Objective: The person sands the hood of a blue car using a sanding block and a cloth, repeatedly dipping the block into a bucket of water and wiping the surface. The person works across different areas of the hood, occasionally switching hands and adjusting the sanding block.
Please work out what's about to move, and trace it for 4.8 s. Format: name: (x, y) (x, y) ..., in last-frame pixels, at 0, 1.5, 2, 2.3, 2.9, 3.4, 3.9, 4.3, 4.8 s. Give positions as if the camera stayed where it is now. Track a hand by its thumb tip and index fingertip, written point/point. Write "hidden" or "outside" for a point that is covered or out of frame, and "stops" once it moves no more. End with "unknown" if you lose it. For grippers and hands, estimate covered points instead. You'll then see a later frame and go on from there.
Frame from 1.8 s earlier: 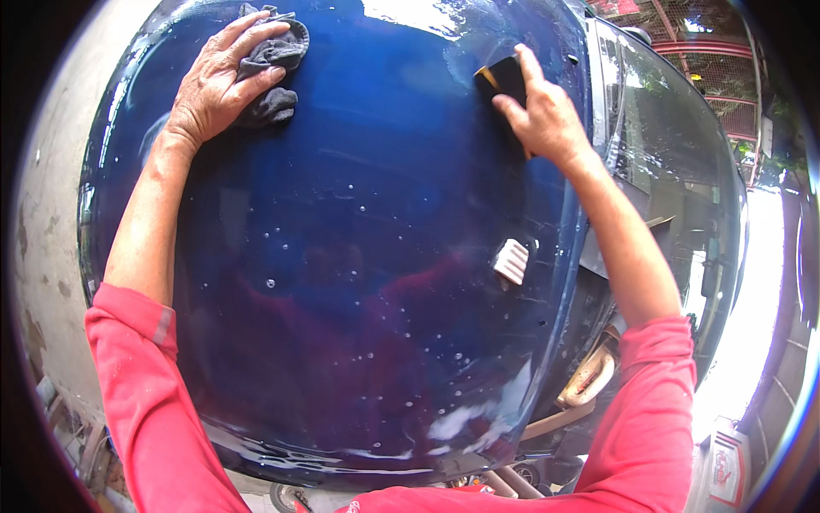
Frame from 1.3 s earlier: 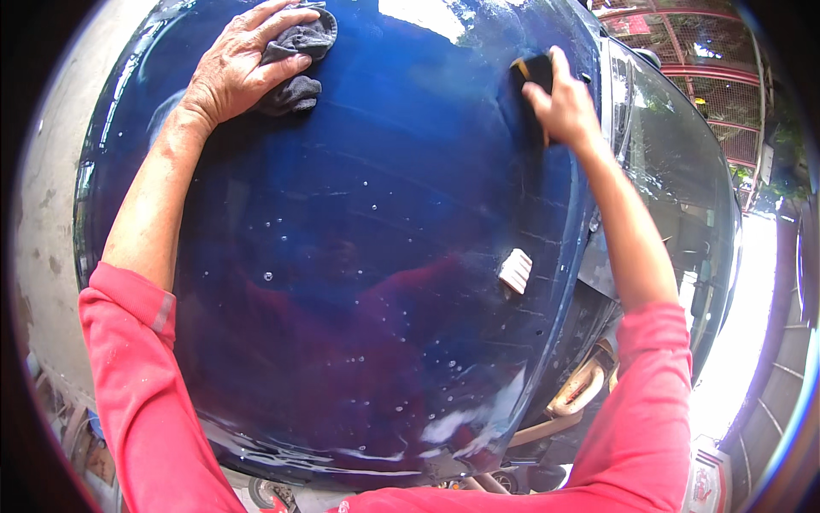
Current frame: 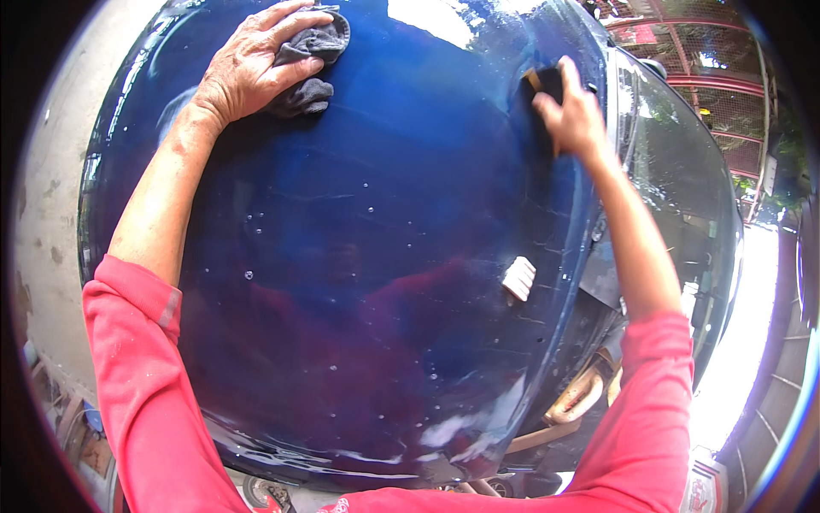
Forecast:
dark grey cloth: (310, 58) (315, 54) (312, 52) (313, 53) (308, 50) (306, 51) (302, 48) (355, 28) (579, 213)
black and yellow sanding block: (545, 92) (521, 79) (519, 75) (556, 73) (541, 113) (527, 117) (590, 204) (560, 285) (567, 278)
black sandpaper sheet: (548, 88) (525, 77) (524, 71) (559, 67) (545, 111) (531, 115) (593, 204) (563, 285) (569, 277)
left hand: (310, 63)/(327, 19) (310, 63)/(326, 18) (306, 62)/(322, 17) (305, 61)/(322, 18) (300, 61)/(319, 17) (302, 63)/(320, 19) (294, 62)/(318, 19) (373, 23)/outside (560, 241)/(582, 211)
right hand: (537, 93)/(562, 62) (515, 89)/(538, 44) (520, 82)/(545, 40) (543, 77)/(571, 52) (540, 116)/(564, 76) (528, 109)/(552, 61) (572, 202)/(606, 179) (568, 276)/(595, 266) (586, 278)/(592, 262)

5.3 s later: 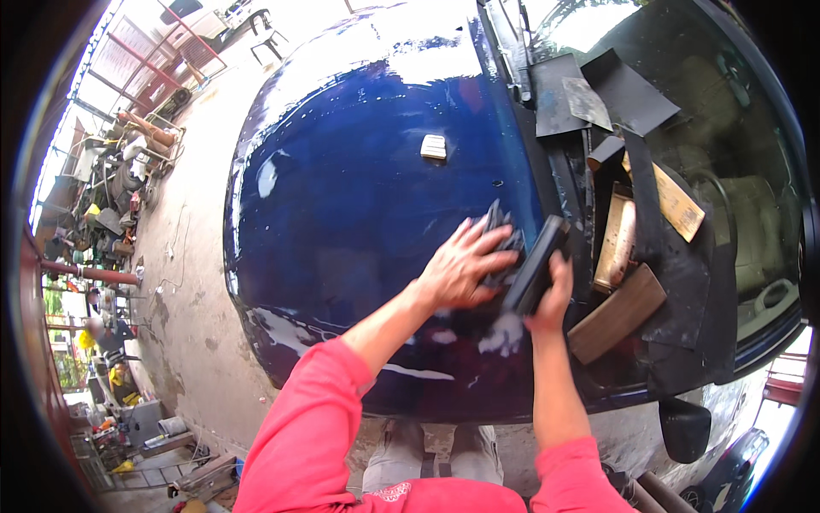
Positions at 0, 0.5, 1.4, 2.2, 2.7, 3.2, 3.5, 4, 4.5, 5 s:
dark grey cloth: (504, 246) (389, 323) (389, 323) (389, 323) (389, 323) (389, 323) (389, 323) (389, 323) (389, 323) (273, 400)
black and yellow sanding block: (537, 264) (510, 369) (426, 392) (361, 407) (354, 446) (390, 452) (361, 466) (267, 456) (288, 455) (273, 420)
black sandpaper sheet: (539, 263) (515, 364) (429, 392) (360, 403) (333, 444) (316, 474) (306, 468) (260, 451) (286, 450) (272, 418)
left hand: (488, 287)/(511, 254) (451, 374)/(435, 328) (439, 432)/(410, 367) (343, 420)/(354, 392) (295, 447)/(310, 420) (287, 475)/(302, 446) (274, 466)/(295, 438) (248, 453)/(257, 430) (289, 470)/(274, 427) (252, 436)/(264, 415)
right hand: (560, 251)/(554, 234) (507, 362)/(534, 326) (434, 400)/(436, 378) (380, 420)/(389, 390) (356, 435)/(364, 418) (386, 445)/(391, 429) (346, 461)/(349, 439) (279, 474)/(255, 441) (365, 384)/(358, 323) (278, 399)/(277, 387)

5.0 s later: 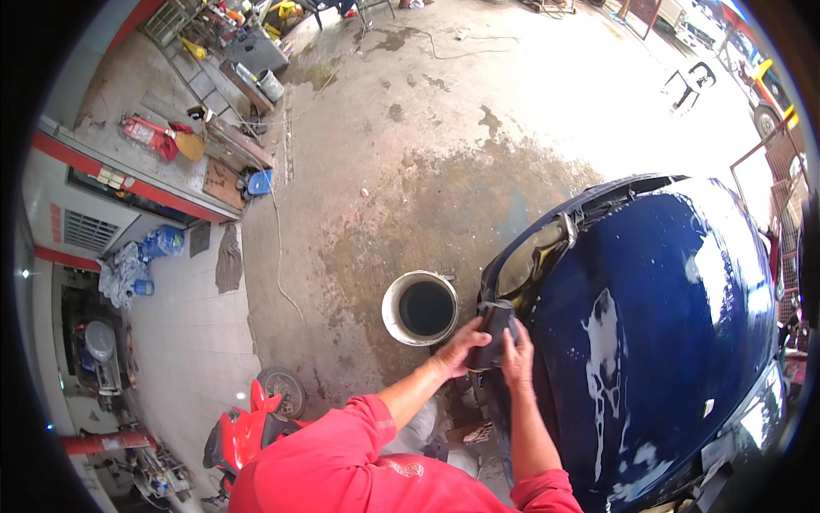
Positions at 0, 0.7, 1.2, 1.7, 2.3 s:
dark grey cloth: (502, 321) (463, 309) (441, 303) (619, 354) (666, 389)
black and yellow sanding block: (488, 337) (439, 321) (414, 313) (597, 283) (650, 234)
black sandpaper sheet: (491, 336) (440, 321) (414, 313) (603, 281) (650, 231)
left hand: (479, 338)/(494, 328) (436, 316)/(424, 311) (412, 305)/(420, 309) (592, 309)/(601, 270) (642, 252)/(651, 235)
right hand: (511, 331)/(518, 320) (580, 355)/(618, 332) (559, 352)/(596, 326) (641, 344)/(648, 337) (663, 386)/(692, 384)

